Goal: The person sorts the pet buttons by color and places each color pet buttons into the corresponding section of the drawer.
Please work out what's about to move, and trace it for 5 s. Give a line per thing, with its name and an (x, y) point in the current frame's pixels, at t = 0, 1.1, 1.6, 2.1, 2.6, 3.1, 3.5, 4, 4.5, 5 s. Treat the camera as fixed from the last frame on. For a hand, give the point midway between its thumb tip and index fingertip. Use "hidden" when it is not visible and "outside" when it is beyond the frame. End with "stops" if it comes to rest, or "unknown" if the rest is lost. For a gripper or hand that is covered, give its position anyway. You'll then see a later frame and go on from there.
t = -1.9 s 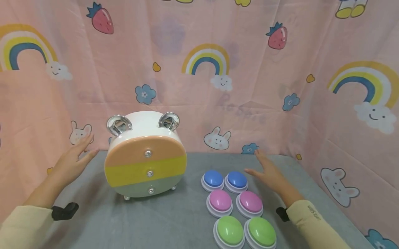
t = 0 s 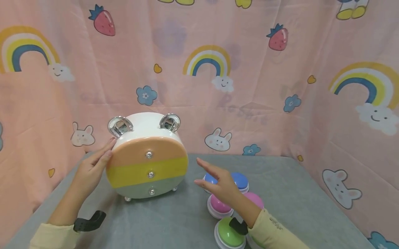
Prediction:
orange drawer with silver knob: (147, 152) (147, 152) (147, 152) (147, 152) (147, 152) (148, 152) (148, 152) (147, 157) (147, 160) (147, 163)
right hand: (202, 170) (171, 167) (166, 161) (159, 159) (156, 155) (154, 153) (154, 154) (154, 160) (153, 167) (153, 173)

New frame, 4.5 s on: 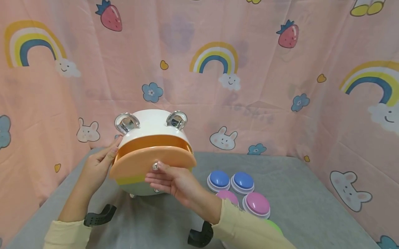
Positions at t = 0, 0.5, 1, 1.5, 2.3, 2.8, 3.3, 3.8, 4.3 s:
orange drawer with silver knob: (153, 158) (153, 161) (153, 164) (154, 166) (154, 168) stops
right hand: (160, 165) (160, 171) (159, 174) (159, 178) (160, 183) (160, 185) (160, 186) (166, 195) (201, 182)

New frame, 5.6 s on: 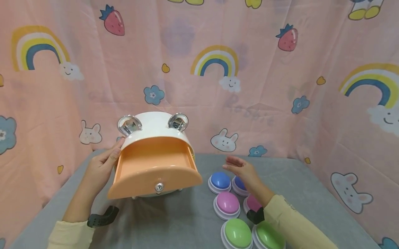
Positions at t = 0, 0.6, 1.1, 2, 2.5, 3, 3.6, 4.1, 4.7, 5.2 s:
blue pet button: (220, 182) (220, 182) (220, 182) (218, 168) (215, 158) (212, 151) (203, 145) (192, 143) (175, 142) (159, 144)
right hand: (230, 160) (225, 172) (224, 177) (223, 164) (221, 152) (218, 145) (208, 139) (197, 136) (179, 136) (164, 139)

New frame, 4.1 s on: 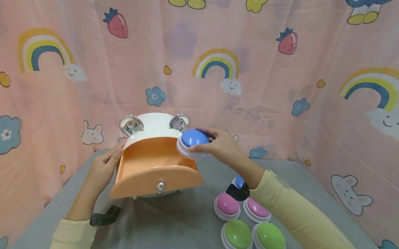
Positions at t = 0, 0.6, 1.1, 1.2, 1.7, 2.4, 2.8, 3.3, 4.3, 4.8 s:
blue pet button: (194, 142) (176, 142) (162, 144) (159, 144) (150, 148) (145, 160) (142, 164) (140, 166) stops
right hand: (198, 137) (181, 137) (166, 140) (164, 140) (155, 142) (149, 156) (146, 160) (144, 164) (147, 161) (168, 150)

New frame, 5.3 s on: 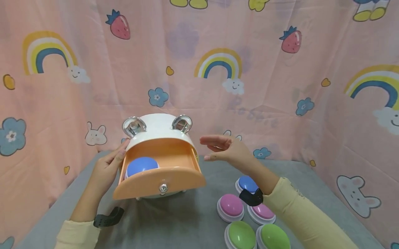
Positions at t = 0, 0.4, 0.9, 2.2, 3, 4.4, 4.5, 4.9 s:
blue pet button: (247, 185) (247, 185) (247, 185) (247, 185) (247, 186) (246, 169) (244, 168) (238, 163)
right hand: (207, 148) (230, 149) (246, 155) (257, 176) (253, 182) (252, 165) (250, 163) (244, 160)

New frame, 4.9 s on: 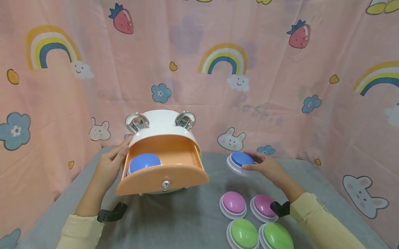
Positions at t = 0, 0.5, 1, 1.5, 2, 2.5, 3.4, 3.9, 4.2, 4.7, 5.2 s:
blue pet button: (241, 162) (235, 160) (229, 154) (222, 152) (214, 149) (204, 148) (187, 152) (182, 153) (181, 155) stops
right hand: (247, 158) (243, 155) (237, 150) (229, 148) (222, 144) (212, 142) (194, 147) (188, 149) (187, 152) (187, 155) (187, 156)

